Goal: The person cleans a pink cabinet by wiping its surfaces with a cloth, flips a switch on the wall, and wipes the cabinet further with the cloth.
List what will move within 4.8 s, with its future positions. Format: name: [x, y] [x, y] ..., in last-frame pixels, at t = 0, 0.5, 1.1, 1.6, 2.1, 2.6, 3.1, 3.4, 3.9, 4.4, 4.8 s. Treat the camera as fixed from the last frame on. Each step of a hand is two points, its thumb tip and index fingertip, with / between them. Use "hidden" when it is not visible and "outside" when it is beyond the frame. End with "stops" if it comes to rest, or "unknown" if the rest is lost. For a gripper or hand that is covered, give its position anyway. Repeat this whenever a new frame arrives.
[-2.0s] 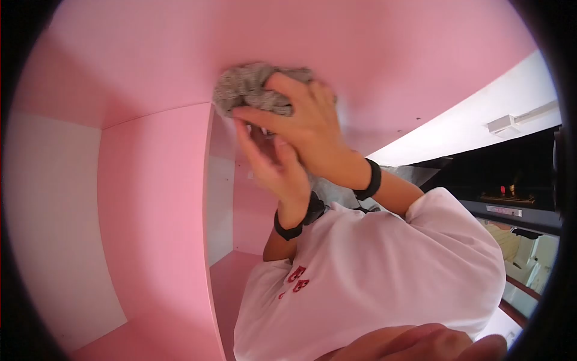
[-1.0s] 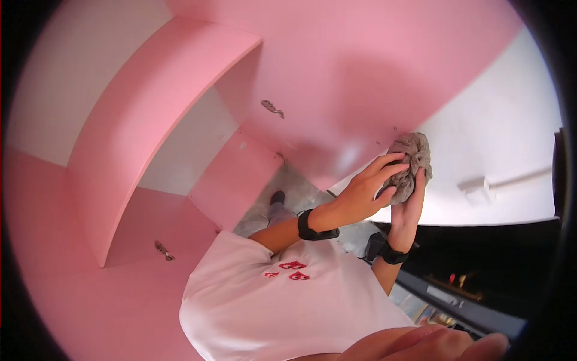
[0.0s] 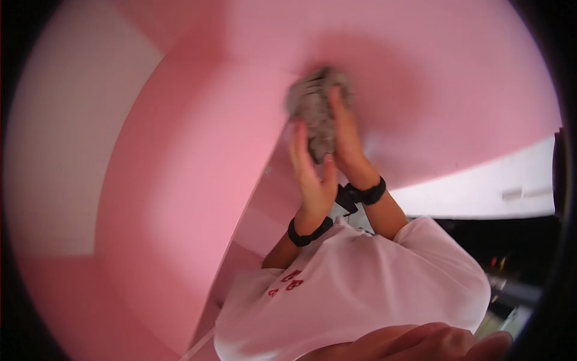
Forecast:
grey cleaning cloth: [318, 108] [461, 146] [485, 187] [410, 129] [371, 102] [484, 174] [471, 177] [495, 180] hidden hidden hidden
left hand: [342, 152]/[322, 120] [451, 178]/[451, 152] [470, 210]/[481, 198] [396, 164]/[401, 146] [367, 138]/[372, 126] [465, 194]/[474, 189] [452, 199]/[460, 195] [476, 216]/[486, 189] unknown
right hand: [355, 85]/[327, 88] [482, 142]/[459, 126] [500, 183]/[485, 166] [427, 107]/[400, 105] [395, 85]/[371, 85] [500, 167]/[485, 150] [483, 156]/[465, 147] [513, 161]/[489, 149] unknown

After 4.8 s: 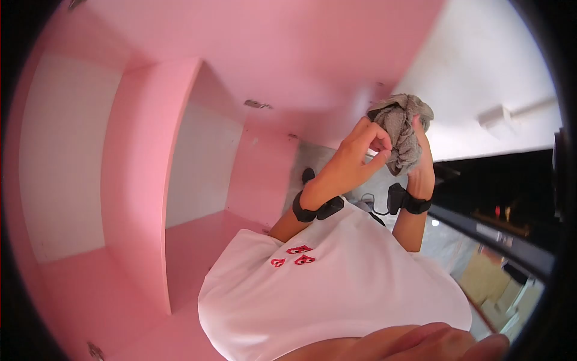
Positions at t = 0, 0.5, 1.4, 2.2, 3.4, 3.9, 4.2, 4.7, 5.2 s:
grey cleaning cloth: [399, 129] [240, 78] hidden hidden hidden hidden hidden hidden hidden
left hand: [400, 160]/[402, 150] [246, 113]/[233, 98] unknown
right hand: [431, 118]/[408, 110] [248, 47]/[231, 60] unknown

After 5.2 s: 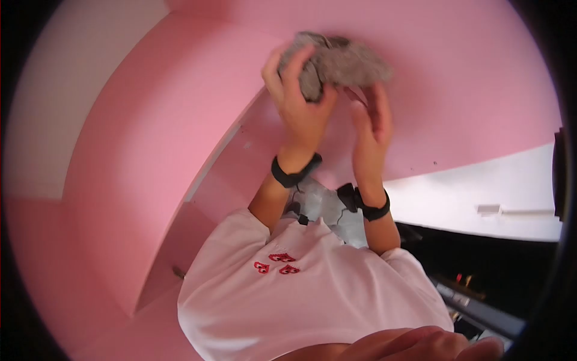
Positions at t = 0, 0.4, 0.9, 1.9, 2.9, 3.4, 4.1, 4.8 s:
grey cleaning cloth: [332, 65] [345, 62] [404, 105] [459, 175] [338, 90] [459, 194] [392, 121] [350, 93]
left hand: [330, 84]/[316, 44] [351, 72]/[338, 34] [396, 119]/[425, 99] [444, 197]/[459, 168] [348, 113]/[323, 89] [445, 206]/[448, 185] [379, 144]/[372, 125] [343, 111]/[341, 99]
right hand: [366, 103]/[377, 76] [432, 113]/[404, 88] [468, 179]/[446, 143] [445, 196]/[455, 193] [342, 107]/[342, 95] [450, 206]/[456, 202] [383, 132]/[385, 120] [340, 109]/[340, 96]

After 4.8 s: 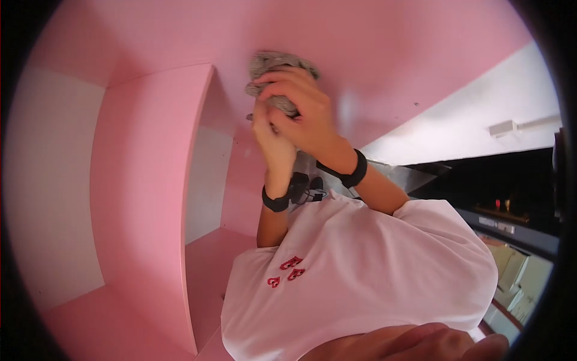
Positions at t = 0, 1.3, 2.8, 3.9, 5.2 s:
grey cleaning cloth: [281, 81] [366, 103] [491, 169] [219, 88] [454, 142]
left hand: [287, 102]/[280, 91] [364, 119]/[346, 86] [476, 187]/[491, 153] [247, 93]/[220, 83] [452, 169]/[447, 130]
right hand: [277, 105]/[268, 94] [363, 140]/[352, 100] [493, 181]/[500, 161] [222, 106]/[205, 92] [454, 176]/[454, 144]

